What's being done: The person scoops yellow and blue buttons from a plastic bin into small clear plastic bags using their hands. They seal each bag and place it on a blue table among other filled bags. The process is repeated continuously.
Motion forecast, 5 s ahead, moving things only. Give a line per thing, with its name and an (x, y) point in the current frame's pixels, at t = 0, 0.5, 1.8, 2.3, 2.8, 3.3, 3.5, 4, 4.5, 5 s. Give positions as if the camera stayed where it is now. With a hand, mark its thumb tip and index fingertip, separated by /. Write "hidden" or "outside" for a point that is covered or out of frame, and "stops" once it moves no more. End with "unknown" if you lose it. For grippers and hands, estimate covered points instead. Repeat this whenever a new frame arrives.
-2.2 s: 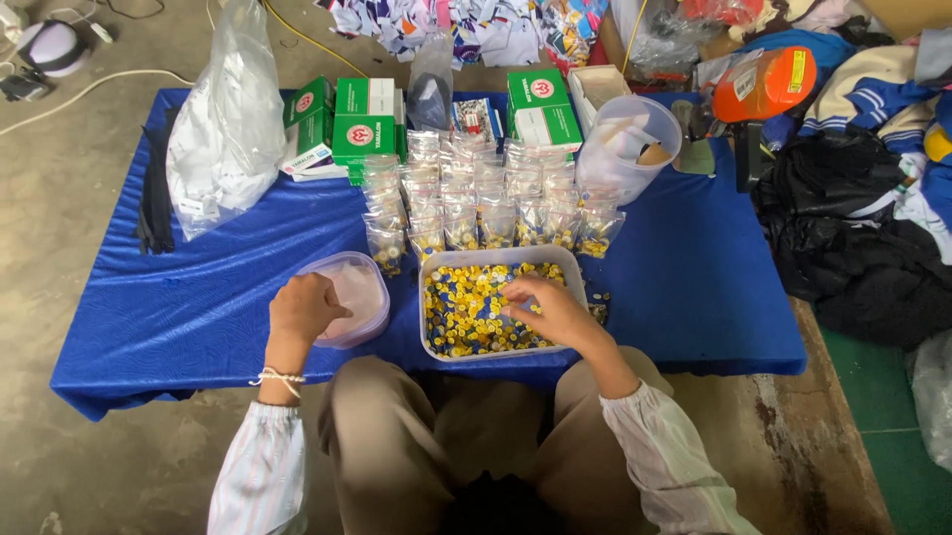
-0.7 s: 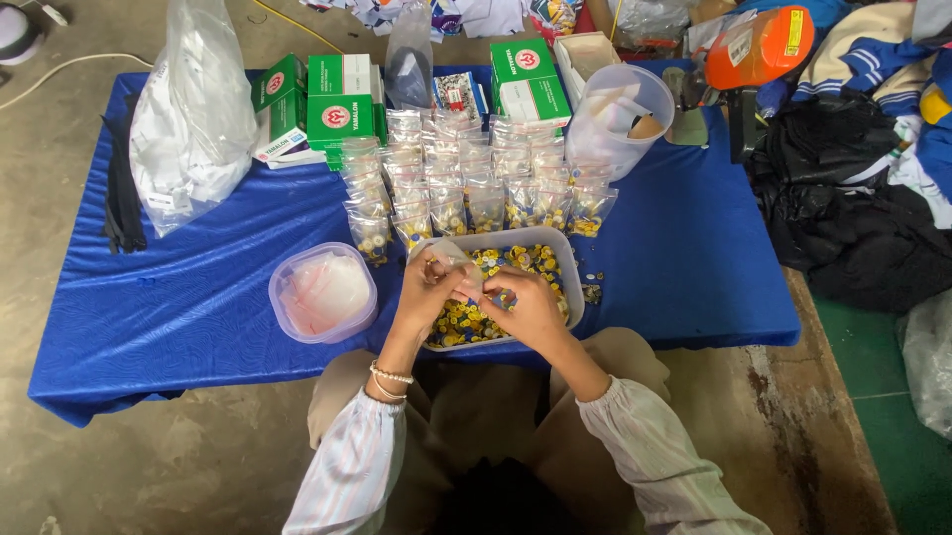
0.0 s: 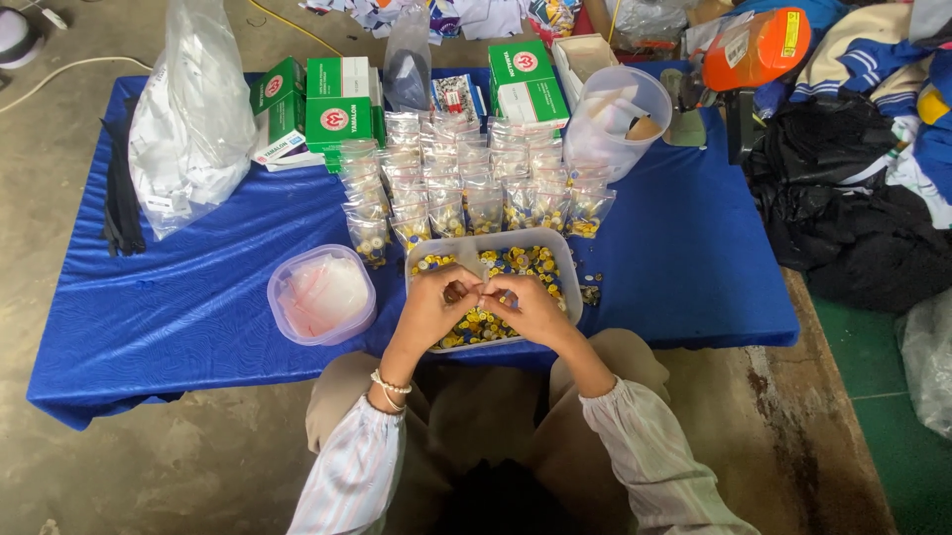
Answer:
small clear zip bag: (466, 270) (472, 275) (474, 260) (475, 271) (437, 260) (445, 262) (464, 266) (477, 277) (477, 278) (460, 270)
left hand: (485, 290)/(482, 289) (466, 290)/(462, 293) (479, 270)/(455, 227) (483, 280)/(479, 273) (446, 262)/(434, 237) (454, 267)/(445, 245) (466, 280)/(460, 263) (484, 285)/(478, 260) (488, 295)/(471, 254) (472, 275)/(460, 259)
right hand: (477, 297)/(484, 302) (495, 277)/(502, 290) (501, 268)/(503, 262) (484, 279)/(486, 269) (459, 324)/(471, 310) (493, 286)/(486, 277) (499, 269)/(493, 255) (479, 269)/(479, 264) (493, 273)/(484, 269) (479, 252)/(475, 247)

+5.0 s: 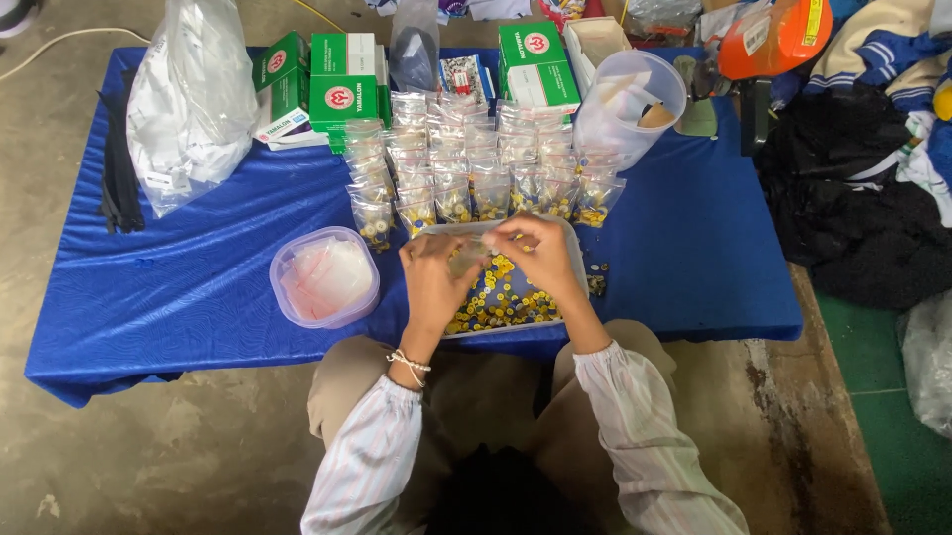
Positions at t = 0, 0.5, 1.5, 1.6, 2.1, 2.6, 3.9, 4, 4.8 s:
left hand: (479, 261)/(468, 245) (468, 258)/(449, 231) (495, 275)/(481, 253) (495, 275)/(481, 254) (499, 275)/(484, 254) (478, 252)/(456, 233) (475, 260)/(459, 234) (477, 260)/(462, 237) (487, 269)/(473, 250)
right hand: (488, 237)/(484, 232) (462, 280)/(466, 267) (494, 253)/(491, 245) (492, 249)/(489, 242) (498, 255)/(487, 247) (512, 251)/(508, 248) (484, 262)/(488, 253) (490, 247)/(495, 239) (490, 248)/(484, 238)

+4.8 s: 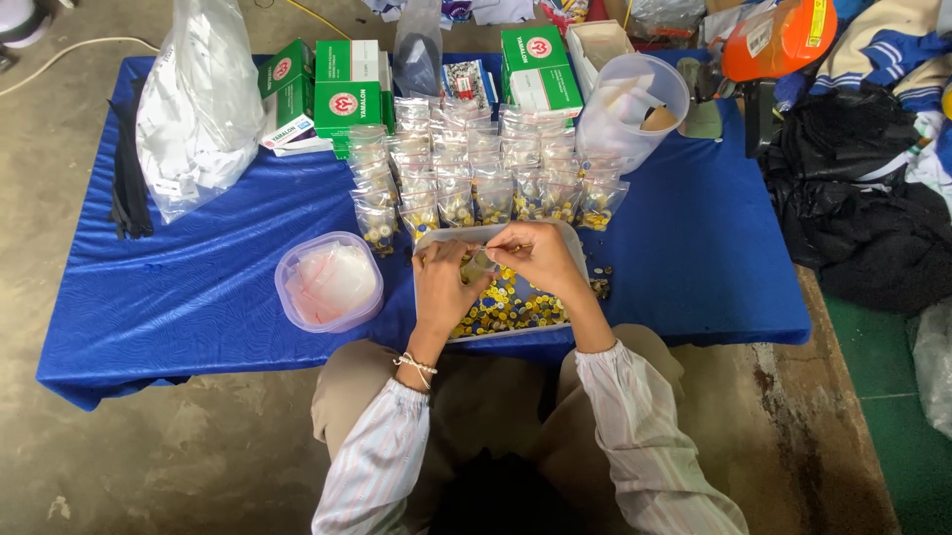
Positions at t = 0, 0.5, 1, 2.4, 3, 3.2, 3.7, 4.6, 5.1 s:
right hand: (491, 253)/(485, 243) (517, 246)/(518, 233) (522, 265)/(523, 248) (495, 251)/(489, 239) (497, 242)/(495, 236) (508, 254)/(510, 254) (469, 307)/(485, 309) (512, 255)/(508, 242) (503, 265)/(502, 246)

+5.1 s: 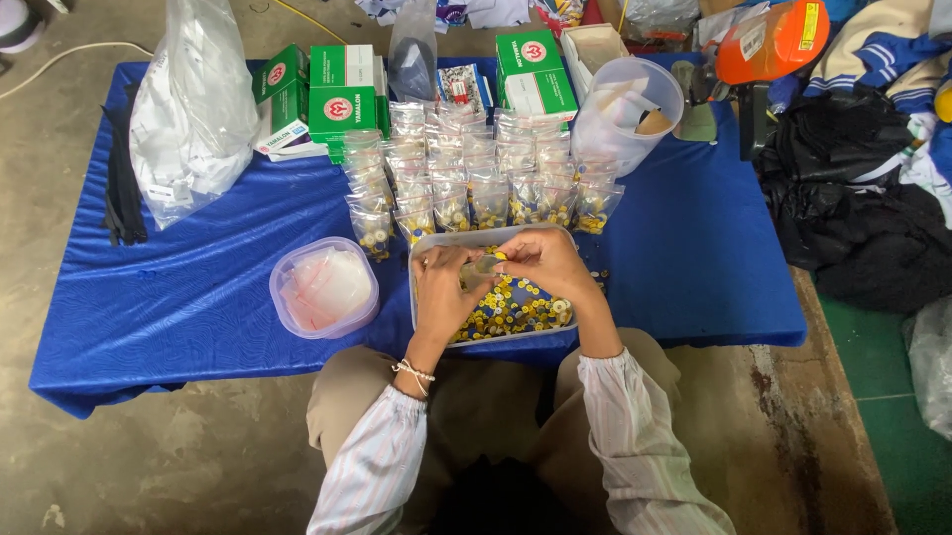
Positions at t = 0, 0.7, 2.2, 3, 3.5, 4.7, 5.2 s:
small clear zip bag: (478, 270) (479, 272) (450, 252) (463, 256) (472, 267) (460, 257) (476, 271)
left hand: (491, 279)/(478, 264) (492, 282)/(482, 264) (467, 256)/(447, 237) (478, 265)/(460, 247) (486, 272)/(473, 247) (476, 264)/(457, 240) (490, 278)/(477, 257)
right hand: (498, 269)/(497, 250) (496, 273)/(493, 260) (453, 308)/(451, 292) (495, 256)/(488, 249) (490, 252)/(483, 239) (488, 301)/(482, 291) (499, 262)/(492, 248)

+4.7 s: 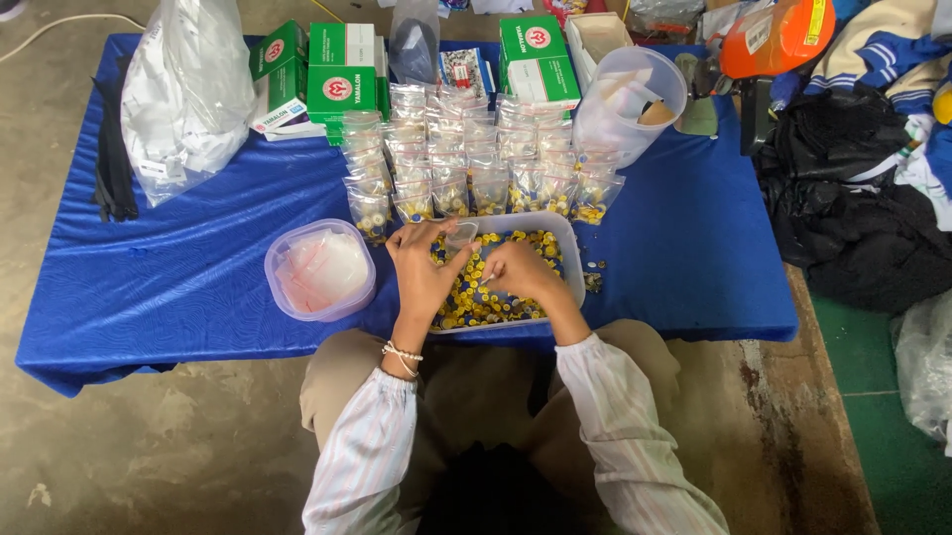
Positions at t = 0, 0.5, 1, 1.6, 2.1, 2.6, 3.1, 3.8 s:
small clear zip bag: (458, 236) (473, 253) (474, 257) (462, 235) (454, 236) (473, 250) (477, 255) (475, 259)
left hand: (474, 244)/(455, 219) (487, 260)/(475, 238) (488, 262)/(476, 245) (477, 242)/(460, 224) (469, 240)/(451, 225) (486, 258)/(474, 237) (492, 261)/(479, 242) (490, 264)/(481, 246)
right hand: (485, 284)/(478, 273) (498, 243)/(491, 228) (490, 238)/(484, 228) (504, 263)/(497, 254) (467, 309)/(465, 300) (506, 246)/(500, 233) (494, 242)/(491, 234) (486, 258)/(483, 258)

